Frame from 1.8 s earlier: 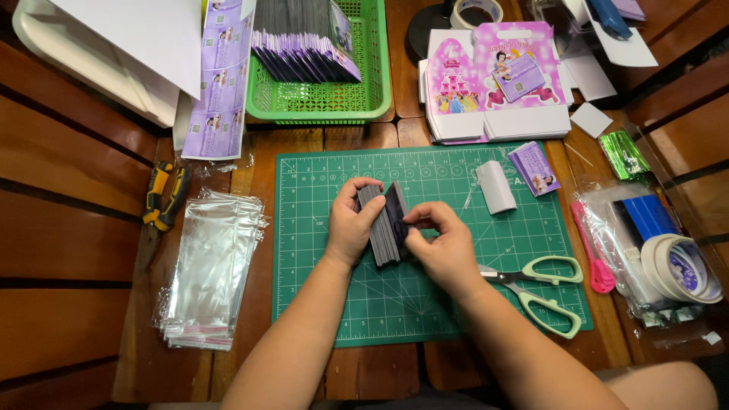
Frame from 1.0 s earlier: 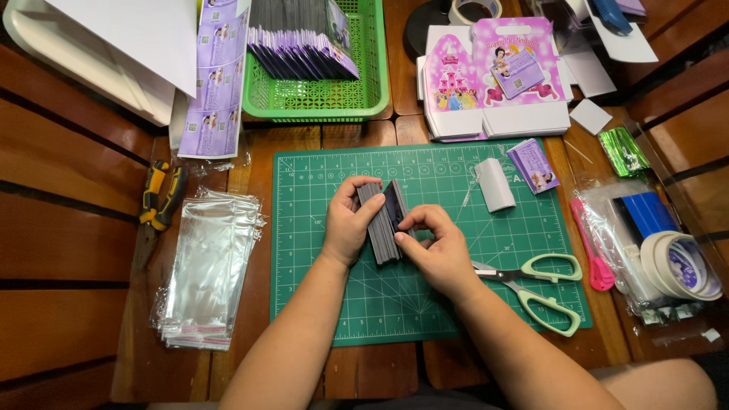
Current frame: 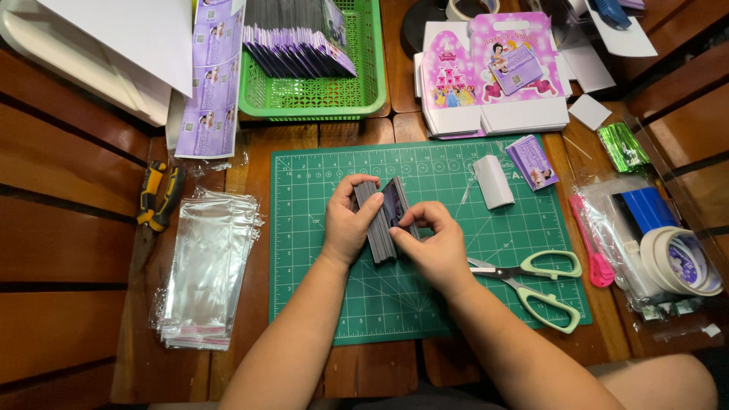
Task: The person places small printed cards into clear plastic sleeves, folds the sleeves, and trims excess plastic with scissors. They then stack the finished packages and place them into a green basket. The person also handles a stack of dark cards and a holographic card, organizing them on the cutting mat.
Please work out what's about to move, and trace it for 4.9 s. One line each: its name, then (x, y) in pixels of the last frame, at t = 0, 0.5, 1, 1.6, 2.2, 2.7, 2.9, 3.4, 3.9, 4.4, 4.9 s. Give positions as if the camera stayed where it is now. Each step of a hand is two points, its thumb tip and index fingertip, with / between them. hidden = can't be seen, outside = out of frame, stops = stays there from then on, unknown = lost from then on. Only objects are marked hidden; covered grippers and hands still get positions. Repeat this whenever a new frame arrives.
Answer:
right hand: (396, 230)/(405, 225) (408, 225)/(402, 222) (395, 227)/(402, 227) (390, 226)/(404, 226) (408, 221)/(400, 216) (394, 223)/(398, 217) (405, 220)/(394, 213) (391, 225)/(393, 211) stops

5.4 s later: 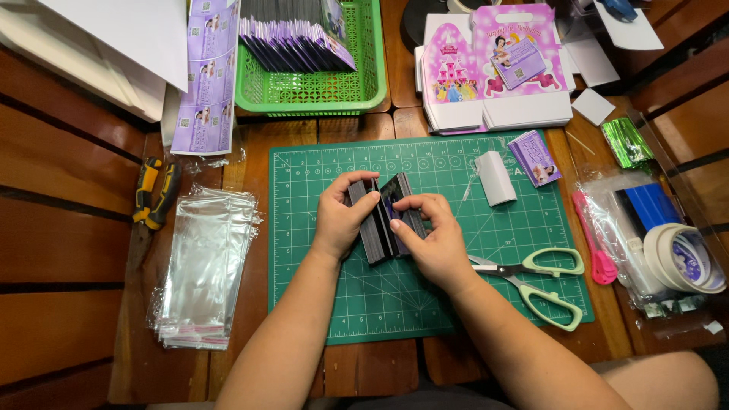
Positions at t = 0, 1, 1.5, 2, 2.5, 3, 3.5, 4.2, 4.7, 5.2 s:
left hand: (381, 195)/(377, 175) (374, 185)/(373, 174) (371, 184)/(376, 172) (372, 184)/(376, 171) (372, 190)/(380, 169) stops

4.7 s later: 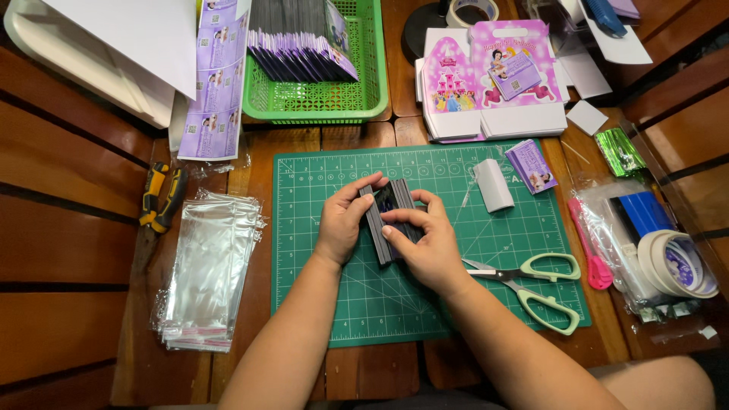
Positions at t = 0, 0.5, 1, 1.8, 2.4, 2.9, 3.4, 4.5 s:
left hand: (373, 197)/(381, 173) (372, 198)/(382, 173) (369, 199)/(369, 184) (368, 197)/(365, 187) (367, 197)/(369, 186) (374, 196)/(371, 182) stops

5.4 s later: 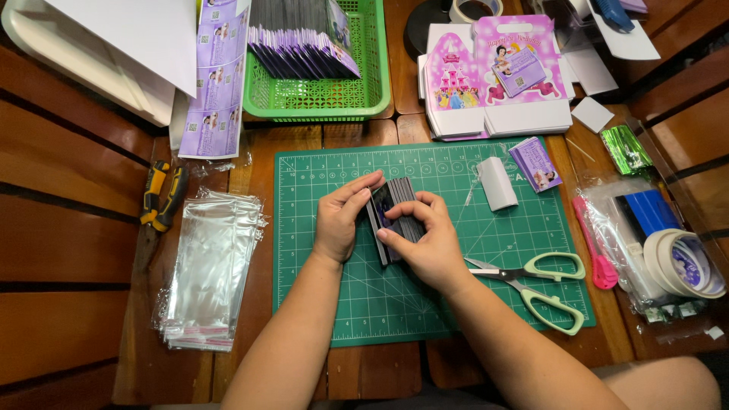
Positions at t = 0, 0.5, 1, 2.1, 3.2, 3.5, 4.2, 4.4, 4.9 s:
stack of dark-edged holographic cards: (395, 219) (395, 218) (398, 219) (396, 220) (399, 218) (389, 220) (394, 194) stops
left hand: (369, 191)/(376, 177) (368, 192)/(378, 177) (374, 191)/(377, 174) (368, 200)/(365, 187) (376, 200)/(370, 185) (376, 199)/(356, 169) (383, 214)/(364, 174) (389, 214)/(369, 163) (381, 222)/(354, 168)
right hand: (380, 235)/(391, 215) (383, 233)/(391, 215) (383, 234)/(392, 214) (383, 234)/(392, 214) (369, 264)/(417, 185) (370, 259)/(409, 191) (407, 219)/(417, 165) (410, 222)/(410, 168) (399, 226)/(439, 174)

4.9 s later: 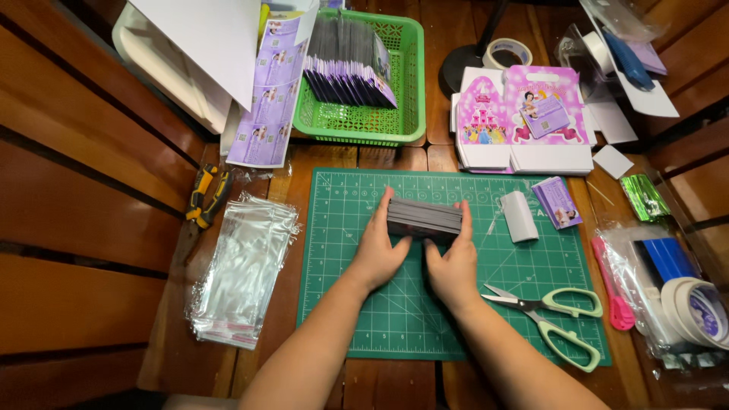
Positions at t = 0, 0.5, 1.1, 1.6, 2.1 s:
stack of dark-edged holographic cards: (424, 219) (402, 216) (348, 188) stops
scissors with pale green handles: (543, 314) (543, 314) (543, 314) (543, 314) (559, 333)
left hand: (409, 242)/(388, 189) (389, 222)/(348, 172) (364, 206)/(353, 194) (366, 204)/(359, 199) (370, 212)/(368, 203)
right hand: (425, 247)/(467, 202) (412, 222)/(418, 213) (363, 190)/(383, 181) (529, 333)/(534, 265) (544, 365)/(543, 312)

